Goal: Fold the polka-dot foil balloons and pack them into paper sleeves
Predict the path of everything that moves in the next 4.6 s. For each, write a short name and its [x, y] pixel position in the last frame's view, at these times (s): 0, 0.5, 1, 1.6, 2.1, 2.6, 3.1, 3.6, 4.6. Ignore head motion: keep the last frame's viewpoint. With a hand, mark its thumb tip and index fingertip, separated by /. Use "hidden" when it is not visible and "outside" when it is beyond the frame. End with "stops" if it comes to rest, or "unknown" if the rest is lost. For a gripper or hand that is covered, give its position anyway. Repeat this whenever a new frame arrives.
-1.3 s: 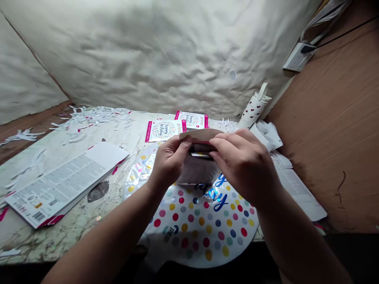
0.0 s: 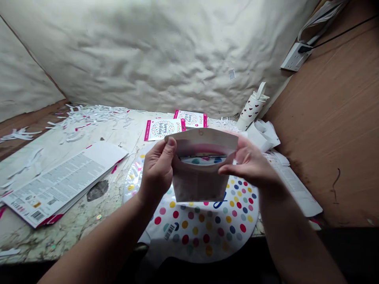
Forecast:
white and pink paper sleeve: [201, 168] [208, 170] [206, 209] [210, 217] [200, 194] [211, 171] [211, 165] [198, 176] [195, 182]
left hand: [171, 141]/[181, 145] [201, 188]/[200, 163] [193, 191]/[186, 207] [195, 196]/[192, 209] [186, 190]/[184, 198] unknown
right hand: [220, 169]/[221, 141] [215, 185]/[216, 164] [208, 179]/[203, 179] [203, 191]/[199, 196] [240, 165]/[241, 155] [211, 183]/[215, 168] [205, 184]/[208, 166] [217, 153]/[215, 150] [202, 217]/[197, 215]

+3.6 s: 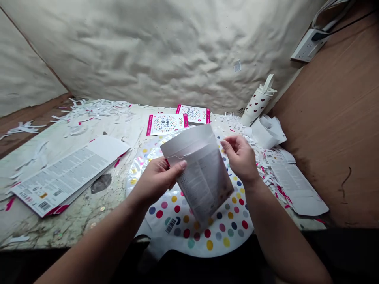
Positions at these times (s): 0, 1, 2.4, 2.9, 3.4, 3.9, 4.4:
white and pink paper sleeve: [200, 172] [197, 177] [189, 168] [205, 164] [201, 115] [192, 113] [191, 112]
white and pink birthday packet: [167, 123] [167, 123] [167, 123] [167, 123] [167, 123] [156, 127] [151, 122]
left hand: [189, 167]/[188, 178] [187, 212]/[190, 207] [184, 188]/[188, 201] [200, 205]/[207, 200] [163, 159]/[167, 149] [155, 134]/[140, 121] [142, 134]/[145, 128]
right hand: [220, 148]/[219, 145] [204, 212]/[199, 210] [190, 191]/[191, 194] [212, 161]/[211, 153] [199, 117]/[199, 119] [192, 121]/[193, 123] [190, 123]/[188, 123]

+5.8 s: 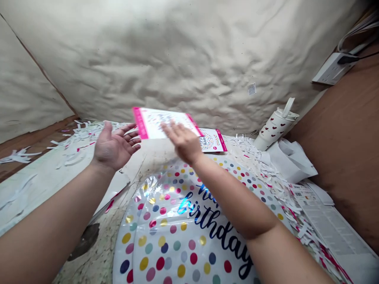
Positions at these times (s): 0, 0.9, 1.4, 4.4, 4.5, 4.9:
white and pink birthday packet: [167, 123] [205, 137] [202, 145] [201, 137] stops
stack of pink-edged birthday packets: [210, 145] [204, 142] [202, 150] [200, 142] stops
left hand: [127, 126]/[142, 130] [187, 138]/[184, 139] unknown
right hand: [177, 139]/[165, 126] [209, 144]/[208, 134] [216, 146]/[218, 147] [215, 145]/[217, 135] [217, 145]/[218, 136] [210, 149]/[202, 141]

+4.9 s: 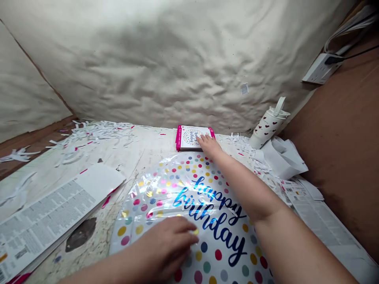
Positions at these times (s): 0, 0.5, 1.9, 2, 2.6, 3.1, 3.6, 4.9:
polka-dot foil balloon: [200, 211] [200, 211] [205, 216] [206, 213] [208, 215] [205, 220] [203, 215] [202, 191]
left hand: [184, 246]/[200, 243] [147, 280]/[167, 265] outside outside outside outside/[167, 279] [139, 262]/[162, 237] [214, 248]/[206, 211]
right hand: [205, 147]/[197, 140] [195, 142]/[195, 136] [276, 266]/[263, 249] outside outside outside [290, 265]/[269, 244] [263, 245]/[259, 221]

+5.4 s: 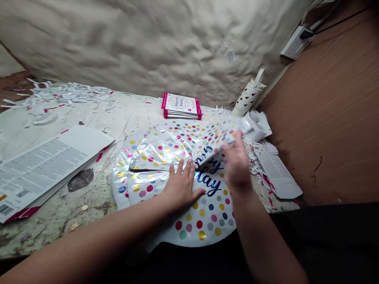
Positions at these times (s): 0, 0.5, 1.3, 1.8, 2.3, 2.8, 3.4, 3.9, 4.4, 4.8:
polka-dot foil balloon: [188, 152] [161, 150] [167, 152] [167, 146] [169, 139] [181, 179] [180, 182] [183, 184] [178, 170] [175, 167]
left hand: [205, 189]/[196, 166] [200, 177]/[190, 165] [210, 183]/[203, 165] [153, 187]/[163, 182] [158, 193]/[159, 177] [138, 153]/[137, 142] [163, 141]/[159, 140] [194, 171]/[202, 165] [156, 168]/[163, 157] [187, 199]/[185, 175]
right hand: [215, 147]/[230, 132] [172, 163]/[179, 139] [188, 163]/[197, 140] [168, 176]/[155, 160] [176, 152]/[169, 149] [206, 196]/[193, 189] [208, 197]/[196, 192] [211, 193]/[200, 189] [212, 171]/[213, 182] [206, 160]/[208, 165]

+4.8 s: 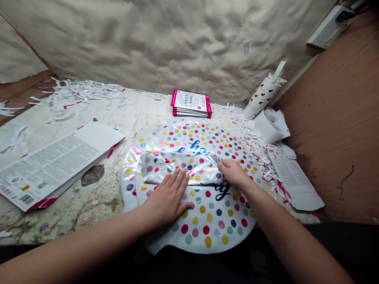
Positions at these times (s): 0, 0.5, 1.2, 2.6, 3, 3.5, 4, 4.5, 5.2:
polka-dot foil balloon: [182, 167] [181, 168] [194, 193] [193, 166] [188, 164] [215, 158] [218, 168] [216, 177] hidden
white printed paper sleeve: [58, 163] [58, 163] [58, 163] [58, 163] [58, 163] [142, 180] [169, 213] [171, 215] [182, 227]
white printed paper sleeve: hidden hidden hidden hidden hidden [109, 166] [120, 170] stops
left hand: [193, 202]/[192, 176] [194, 206]/[190, 175] [178, 205]/[197, 191] [184, 168]/[186, 168] [148, 163]/[152, 158] [146, 199]/[150, 183] [194, 185]/[196, 182] [197, 192]/[196, 187] [201, 191]/[202, 191]
right hand: [215, 162]/[217, 166] [210, 181]/[210, 160] [214, 204]/[206, 196] [197, 153]/[190, 152] [196, 167]/[194, 160] [219, 158]/[218, 154] [223, 164]/[224, 164] [215, 170]/[215, 168] [206, 172]/[205, 170]

